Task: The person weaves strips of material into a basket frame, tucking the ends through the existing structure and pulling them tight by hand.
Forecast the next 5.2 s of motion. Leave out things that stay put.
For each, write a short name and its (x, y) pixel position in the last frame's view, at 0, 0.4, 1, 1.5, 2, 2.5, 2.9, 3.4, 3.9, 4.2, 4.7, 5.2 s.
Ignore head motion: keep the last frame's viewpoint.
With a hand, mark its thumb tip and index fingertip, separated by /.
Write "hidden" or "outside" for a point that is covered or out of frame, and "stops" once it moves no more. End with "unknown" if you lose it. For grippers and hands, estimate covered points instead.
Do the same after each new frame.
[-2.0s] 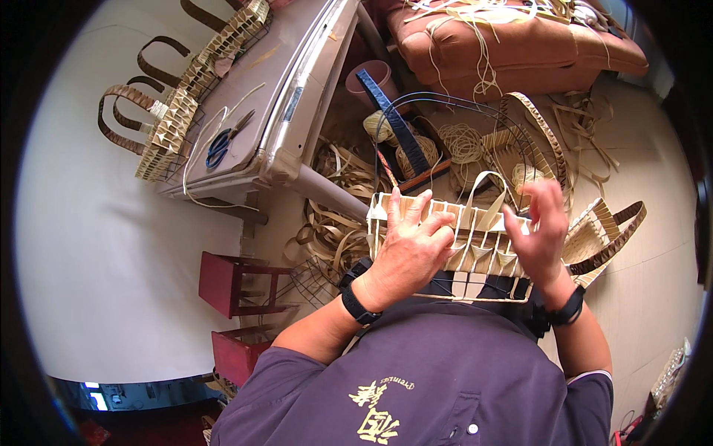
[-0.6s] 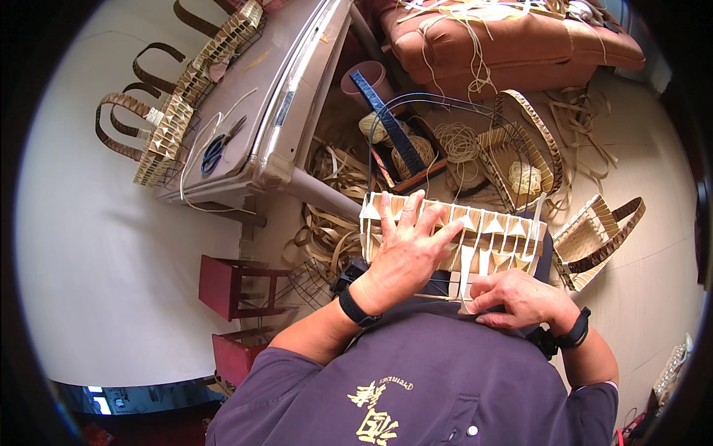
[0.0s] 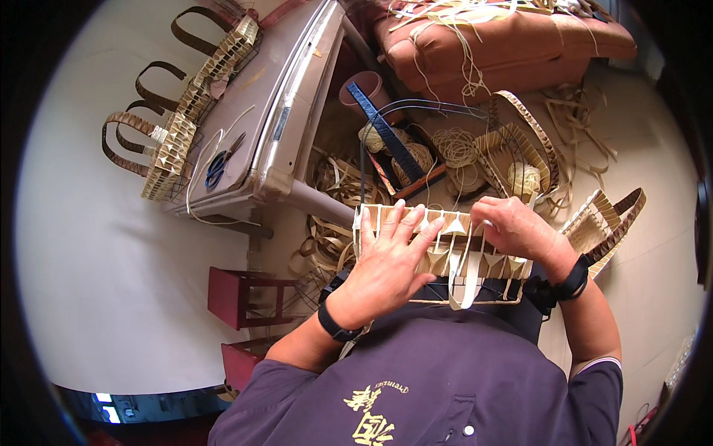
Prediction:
cream weaving strip: (470, 279) (477, 261) (497, 191) (500, 189) (486, 236) (482, 273) (492, 281) (496, 268) (509, 224) (519, 193) (516, 184) (506, 225)
left hand: (435, 282)/(455, 229) (457, 289)/(479, 226) (460, 281)/(471, 233) (463, 274)/(471, 235) (465, 267)/(467, 231) (464, 262)/(479, 227) (463, 258)/(481, 226) (465, 260)/(479, 229) (461, 261)/(480, 227) (472, 264)/(484, 221) (480, 256)/(487, 218) (481, 259)/(489, 218)
right hand: (496, 231)/(488, 225) (496, 224)/(495, 218) (515, 179)/(516, 192) (504, 263)/(504, 253) (496, 290)/(494, 283) (505, 313)/(494, 314) (517, 249)/(515, 237) (521, 220)/(513, 216) (518, 214)/(522, 211) (535, 185)/(535, 185) (516, 251)/(524, 237) (517, 282)/(514, 278)

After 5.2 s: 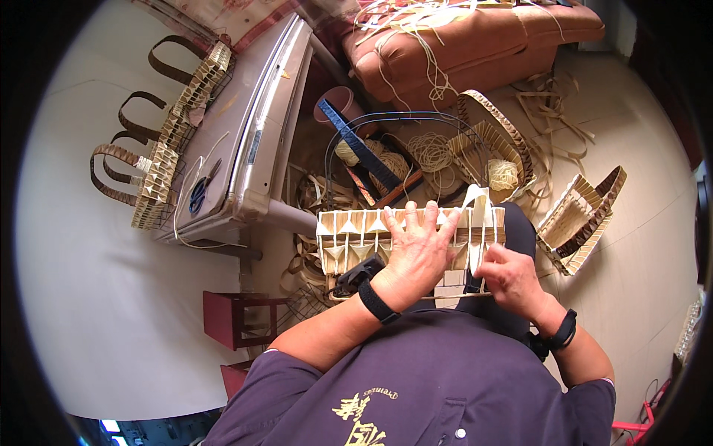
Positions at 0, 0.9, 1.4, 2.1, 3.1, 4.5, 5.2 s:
cream weaving strip: (478, 223) (478, 229) (471, 267) (473, 267) (513, 154) (517, 201) (541, 197)
left hand: (457, 259)/(460, 218) (453, 258)/(464, 219) (454, 255)/(473, 213) (460, 254)/(470, 214) (457, 258)/(475, 226) (457, 265)/(469, 228) (456, 267)/(475, 232)
right hand: (496, 278)/(492, 274) (499, 229)/(505, 223) (484, 295)/(477, 286) (486, 311)/(466, 313) (561, 132)/(553, 131) (482, 267)/(484, 254) (502, 215)/(503, 210)

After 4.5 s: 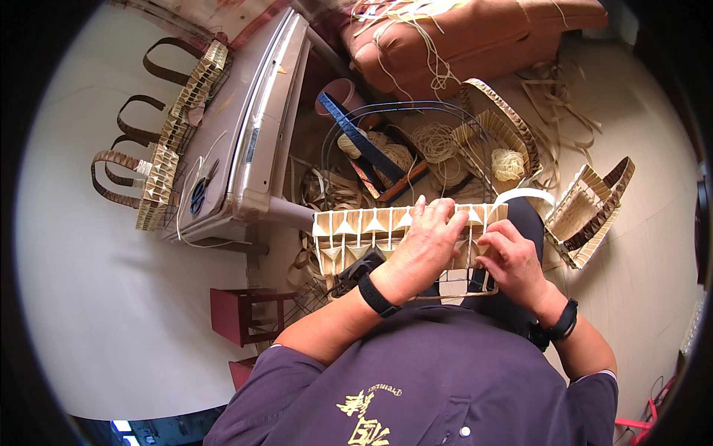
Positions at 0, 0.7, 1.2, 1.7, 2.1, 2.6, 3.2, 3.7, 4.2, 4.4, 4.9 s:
partly woven wire basket frame: (409, 250) (411, 250) (409, 249) (390, 256) (406, 272) (473, 287) (442, 282) (453, 271) (458, 267) (468, 262) (464, 250)
cream weaving strip: (524, 194) (549, 189) (518, 200) (500, 180) (527, 199) (546, 230) (541, 235) (555, 205) (529, 183) (515, 212) (496, 249)
left hand: (463, 260)/(474, 222) (461, 262)/(481, 225) (455, 260)/(470, 218) (434, 241)/(429, 213) (464, 233)/(454, 231) (513, 256)/(526, 245) (498, 252)/(522, 226) (496, 242)/(518, 221) (493, 228)/(509, 216) (478, 220)/(494, 208) (491, 273)/(494, 224)
right hand: (488, 262)/(490, 249) (508, 208)/(509, 203) (561, 208)/(561, 213) (535, 207)/(525, 214) (528, 217)/(520, 197) (550, 259)/(544, 237) (549, 245)/(544, 233) (545, 225)/(537, 213) (560, 226)/(543, 178) (541, 280)/(517, 216) (512, 262)/(503, 250)

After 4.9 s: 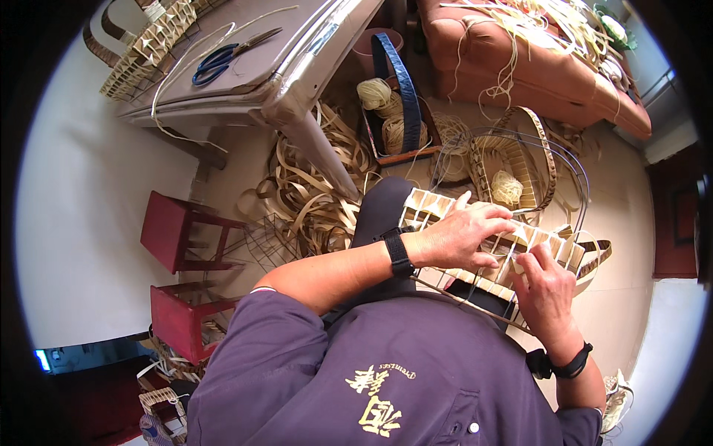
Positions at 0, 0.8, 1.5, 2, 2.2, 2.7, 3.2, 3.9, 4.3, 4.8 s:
partly woven wire basket frame: (488, 251) (482, 263) (480, 264) (481, 262) (481, 263) (481, 262) (480, 260) (488, 261) (482, 265) (483, 266)
cream weaving strip: (521, 263) (531, 248) (570, 246) (579, 258) (579, 261) (556, 255) (560, 236) (558, 250) (584, 252) (592, 246)
left hand: (501, 280)/(523, 240) (508, 294)/(527, 263) (521, 288)/(531, 253) (512, 289)/(544, 266) (512, 295)/(542, 273) (521, 309)/(535, 273) (533, 285)/(527, 263) (532, 274)/(533, 240) (526, 278)/(531, 266) (524, 301)/(534, 291)
right hand: (528, 279)/(529, 267) (547, 263)/(545, 260) (547, 278)/(551, 269) (539, 302)/(540, 301) (538, 305)/(539, 304) (567, 260)/(568, 258) (579, 230)/(582, 232) (589, 290)/(589, 293) (595, 285)/(585, 291) (590, 284)/(580, 272)

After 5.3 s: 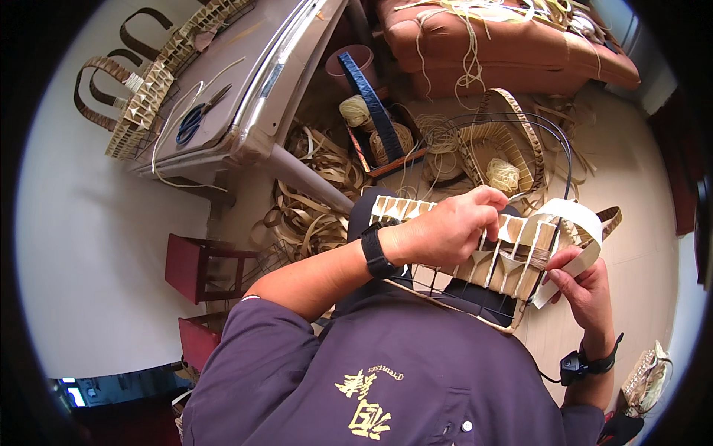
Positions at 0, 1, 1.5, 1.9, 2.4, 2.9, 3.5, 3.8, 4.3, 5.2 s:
cream weaving strip: (575, 216) (564, 238) (541, 248) (542, 215) (524, 245) (516, 252) (529, 219) (536, 211) (511, 306) (508, 320)
left hand: (485, 243)/(500, 247) (536, 255)/(534, 228) (527, 254)/(531, 232) (527, 259)/(525, 235) (523, 261)/(516, 236) (516, 267)/(517, 229) (520, 254)/(523, 231) (525, 251)/(522, 233) (518, 249)/(524, 223) (524, 263)/(527, 252)
right hand: (557, 278)/(555, 277) (567, 246)/(569, 237) (561, 250)/(554, 243) (551, 242)/(554, 235) (539, 246)/(540, 239) (531, 259)/(527, 251) (550, 266)/(554, 248) (526, 314)/(525, 294) (502, 390)/(495, 392) (504, 438)/(499, 434)

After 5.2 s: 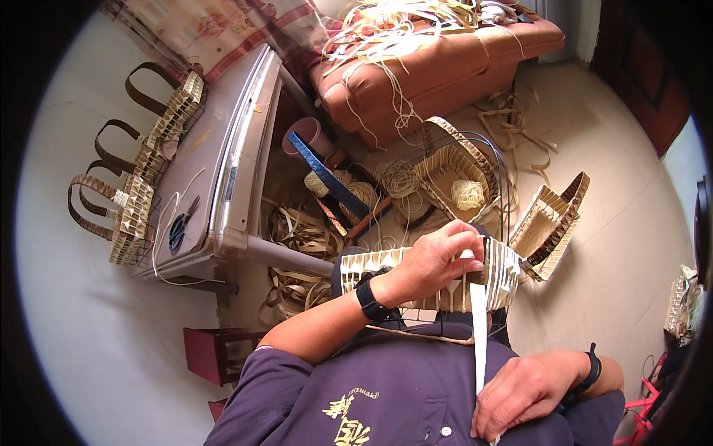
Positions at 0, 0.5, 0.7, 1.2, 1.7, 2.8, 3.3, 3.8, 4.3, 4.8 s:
cream weaving strip: (479, 332) (550, 353) (564, 332) (514, 307) (502, 315) (481, 344) (465, 343) (469, 332) (463, 331) (463, 324)
left hand: (486, 276)/(485, 266) (484, 339)/(489, 318) (490, 325)/(487, 317) (488, 327)/(482, 316) (480, 265)/(495, 249) (470, 281)/(481, 274) (468, 280)/(479, 274) (471, 274)/(481, 269) (482, 264)/(475, 255) (480, 261)/(478, 250)
right hand: (511, 437)/(505, 435) (601, 377)/(603, 378) (622, 321)/(632, 314) (558, 304)/(545, 287) (512, 324)/(520, 314) (488, 332)/(490, 323) (488, 310)/(485, 301) (492, 317)/(487, 305) (488, 314)/(482, 302) (498, 266)/(498, 251)

